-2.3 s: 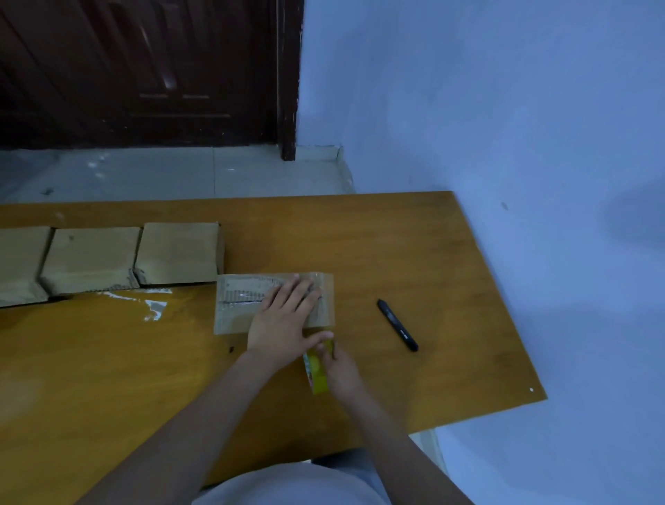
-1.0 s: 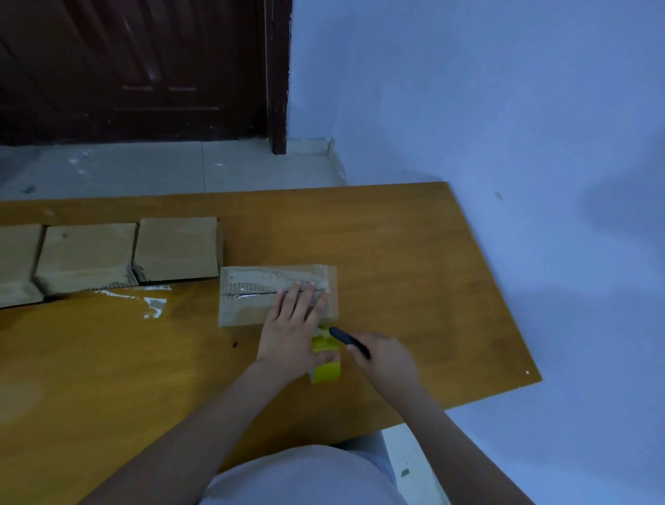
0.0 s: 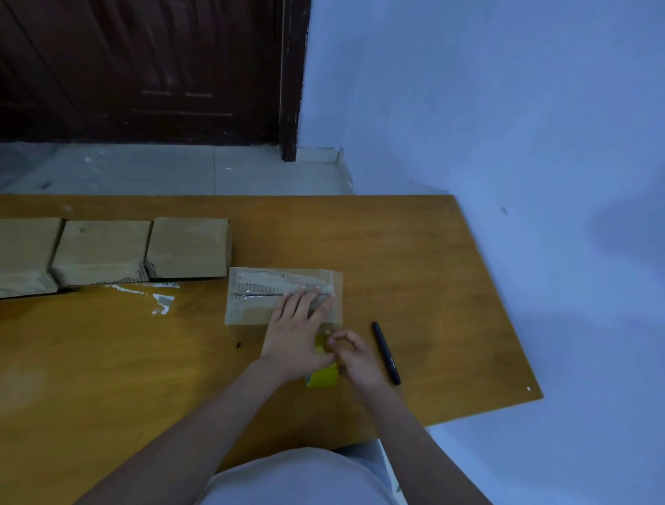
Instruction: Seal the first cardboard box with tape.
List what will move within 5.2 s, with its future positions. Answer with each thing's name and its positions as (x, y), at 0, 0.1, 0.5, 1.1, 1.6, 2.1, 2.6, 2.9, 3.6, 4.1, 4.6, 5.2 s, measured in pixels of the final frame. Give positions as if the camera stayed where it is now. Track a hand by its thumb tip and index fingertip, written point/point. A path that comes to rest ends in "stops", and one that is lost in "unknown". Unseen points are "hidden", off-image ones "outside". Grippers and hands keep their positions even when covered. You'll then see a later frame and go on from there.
oblong cardboard box with shiny taped seam: (284, 298) (284, 298) (284, 298) (284, 298) (284, 298) (280, 289) (278, 288) (278, 290) (279, 290) (276, 291) (277, 287) (296, 280)
yellow tape roll: (322, 365) (323, 367) (325, 371) (332, 376) (357, 395) (373, 360) (364, 359) (362, 360) (364, 367) (352, 372) (349, 359) (326, 347)
left hand: (340, 351)/(332, 295) (335, 333)/(332, 290) (330, 321)/(323, 302) (329, 319)/(324, 301) (322, 324)/(322, 294) (324, 312)/(319, 283) (336, 267)/(329, 259) (345, 272)/(333, 275) (337, 301)/(328, 302) (320, 324)/(317, 311) (321, 270)/(325, 265) (260, 278)/(247, 273)
right hand: (324, 343)/(324, 344) (320, 343)/(321, 342) (326, 342)/(329, 346) (334, 340)/(329, 349) (364, 372)/(359, 380) (377, 337)/(379, 341) (365, 340)/(366, 341) (362, 339)/(365, 340) (364, 342)/(368, 346) (352, 349)/(355, 352) (346, 336)/(346, 336) (325, 323)/(325, 327)

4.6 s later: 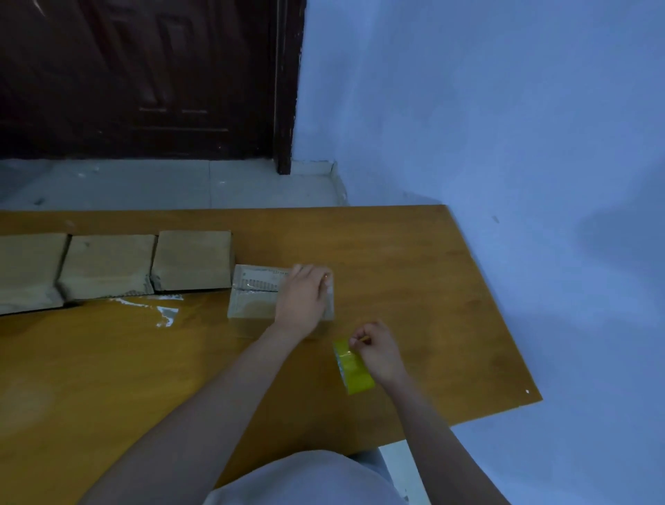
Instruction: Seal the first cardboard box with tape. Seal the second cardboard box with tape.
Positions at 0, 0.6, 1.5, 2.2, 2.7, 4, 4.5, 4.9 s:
oblong cardboard box with shiny taped seam: (282, 297) (300, 290) (328, 215) stops
small cardboard box with printed flaps: (108, 267) (108, 267) (108, 267) (114, 263) (122, 267) (301, 297) (303, 298) (292, 297)
small plain cardboard box: (193, 260) (193, 260) (193, 260) (193, 260) (193, 260) (366, 282) stops
yellow tape roll: (353, 365) (331, 354) (363, 252) (267, 285) (221, 297) (395, 317) (353, 351) (339, 341)
left hand: (325, 278)/(328, 274) (265, 288)/(251, 284) (303, 213)/(288, 218) (117, 246)/(87, 245) (104, 262)/(97, 282) (298, 307)/(264, 282) (300, 288)/(259, 267) (276, 295)/(253, 278)
right hand: (350, 343)/(350, 343) (329, 330)/(329, 334) (361, 239)/(362, 237) (265, 258)/(262, 262) (234, 271)/(225, 265) (396, 297)/(397, 299) (358, 315)/(351, 321) (346, 311)/(336, 306)

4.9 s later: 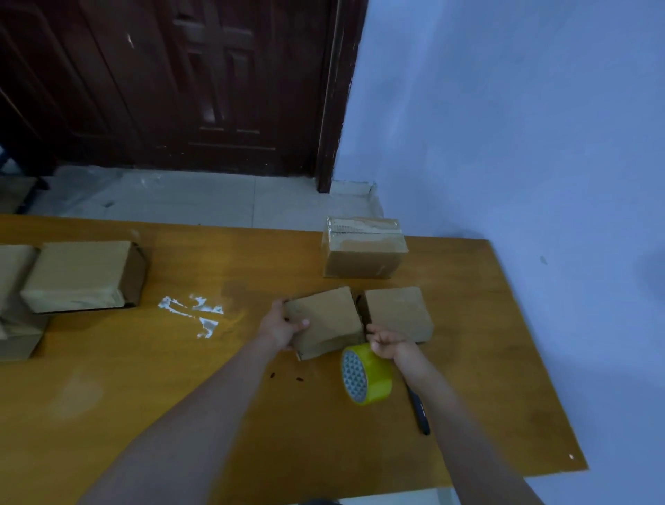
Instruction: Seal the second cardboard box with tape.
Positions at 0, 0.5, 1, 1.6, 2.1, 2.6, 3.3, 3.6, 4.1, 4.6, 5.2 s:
small cardboard box with printed flaps: (324, 323) (307, 363) (306, 358) (312, 368) (312, 368) (312, 368) (312, 369) (309, 364) stops
yellow tape roll: (367, 374) (359, 399) (352, 370) (363, 362) (357, 317) (398, 347) (377, 366) (372, 366) (387, 369) (371, 367) (368, 364)
left hand: (309, 320)/(289, 300) (280, 331)/(275, 353) (282, 319)/(274, 335) (339, 297)/(326, 313) (326, 282)/(323, 297) (288, 284)/(291, 293) (275, 340)/(278, 349) (272, 336)/(281, 339) (276, 337)/(279, 339) (265, 343)/(265, 350) (260, 343)/(266, 346)
right hand: (377, 344)/(367, 337) (354, 357)/(352, 369) (361, 339)/(352, 341) (354, 320)/(353, 326) (352, 267)/(354, 247) (364, 320)/(400, 331) (351, 353)/(374, 361) (363, 340)/(376, 359) (363, 350)/(376, 351) (347, 352)/(360, 350) (341, 351)/(354, 351)

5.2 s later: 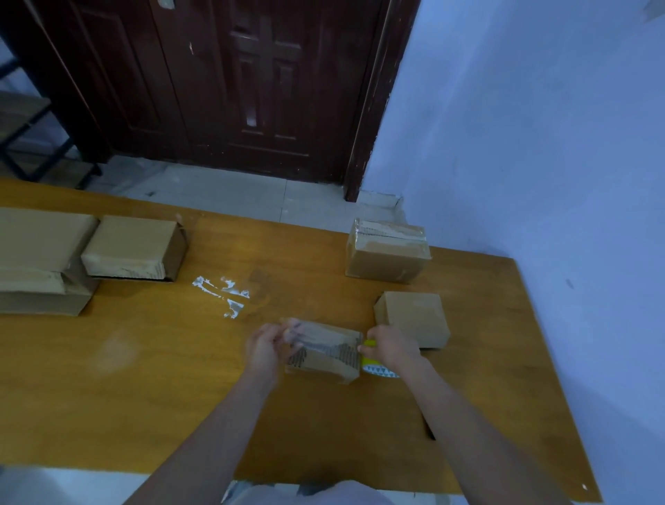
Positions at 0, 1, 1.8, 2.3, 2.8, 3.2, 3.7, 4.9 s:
small cardboard box with printed flaps: (324, 350) (320, 349) (313, 324) (322, 329) (320, 340) stops
yellow tape roll: (382, 359) (373, 365) (341, 382) (339, 402) stops
black utility knife: (428, 427) (428, 427) (428, 427) (428, 427) (430, 400) (378, 387) (363, 368) (399, 398)
left hand: (283, 326)/(288, 329) (289, 334)/(288, 351) (324, 351)/(320, 342) (337, 363)/(326, 322) (347, 376)/(328, 323) (348, 378)/(331, 323) (348, 377)/(330, 324) (333, 356)/(323, 327)
right hand: (357, 344)/(369, 346) (354, 350)/(371, 359) (339, 374)/(335, 367) (335, 375)/(346, 395) (414, 390)/(432, 387) (371, 384)/(371, 375) (363, 362)/(360, 358) (335, 374)/(333, 376)

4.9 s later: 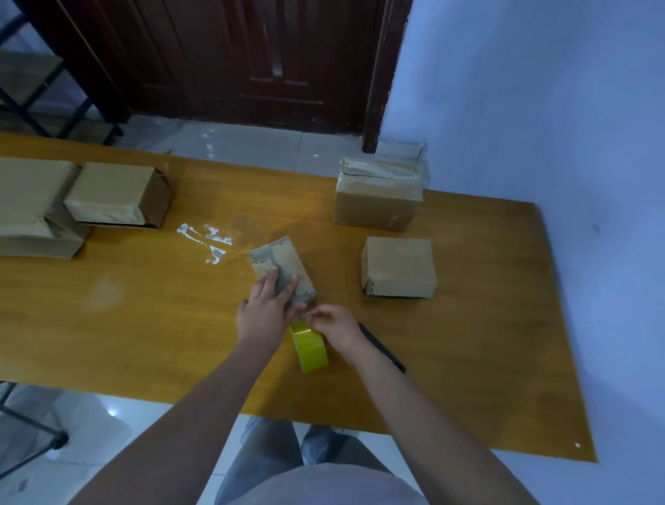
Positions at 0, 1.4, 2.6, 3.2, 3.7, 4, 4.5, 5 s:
small cardboard box with printed flaps: (283, 275) (283, 275) (283, 275) (283, 275) (283, 275) (283, 275) (284, 290) (292, 295)
yellow tape roll: (310, 348) (322, 280) (294, 364) (293, 365) (294, 361) (292, 361) (297, 356) (297, 351)
left hand: (302, 300)/(295, 272) (326, 239)/(316, 248) (329, 265)/(322, 269) (340, 268)/(332, 273) (340, 267)/(331, 271) (338, 267)/(330, 271) (335, 276)/(325, 277) (321, 273)/(318, 267)
right hand: (303, 318)/(301, 320) (330, 239)/(329, 244) (298, 332)/(290, 351) (301, 332)/(291, 355) (300, 329)/(292, 347) (300, 331)/(289, 350) (305, 323)/(302, 338) (302, 320)/(297, 333)

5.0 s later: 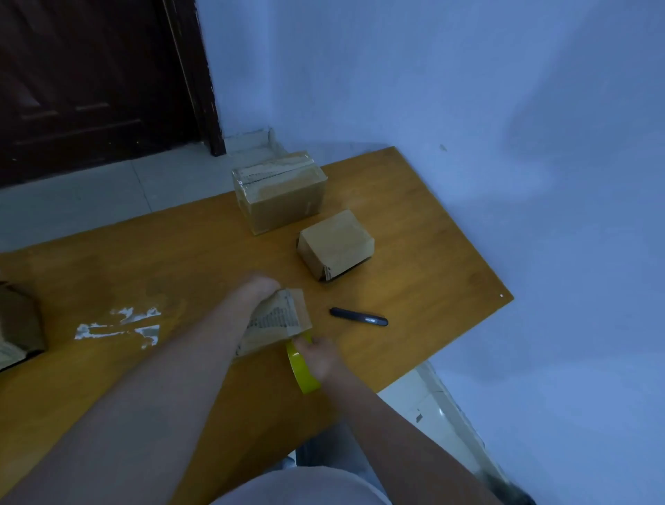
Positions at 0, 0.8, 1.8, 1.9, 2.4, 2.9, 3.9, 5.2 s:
small cardboard box with printed flaps: (266, 322) (253, 315) (254, 312) (254, 312) (254, 312) (254, 312) (254, 312) (236, 326)
yellow tape roll: (303, 364) (309, 364) (310, 365) (309, 365) (308, 364) (309, 364) (306, 364) (313, 347)
black utility knife: (359, 317) (359, 317) (341, 327) (338, 330) (323, 324) (343, 324) stops
left hand: (279, 286)/(269, 283) (298, 327)/(275, 283) (304, 333)/(285, 283) (304, 333)/(285, 283) (302, 332)/(283, 284) (303, 334)/(284, 284) (284, 334)/(278, 301) (292, 290)/(280, 296)
right hand: (291, 336)/(292, 351) (301, 330)/(307, 336) (342, 325)/(339, 319) (340, 328)/(336, 322) (323, 333)/(327, 331) (321, 316)/(320, 310) (314, 338)/(308, 336) (315, 322)/(312, 321)

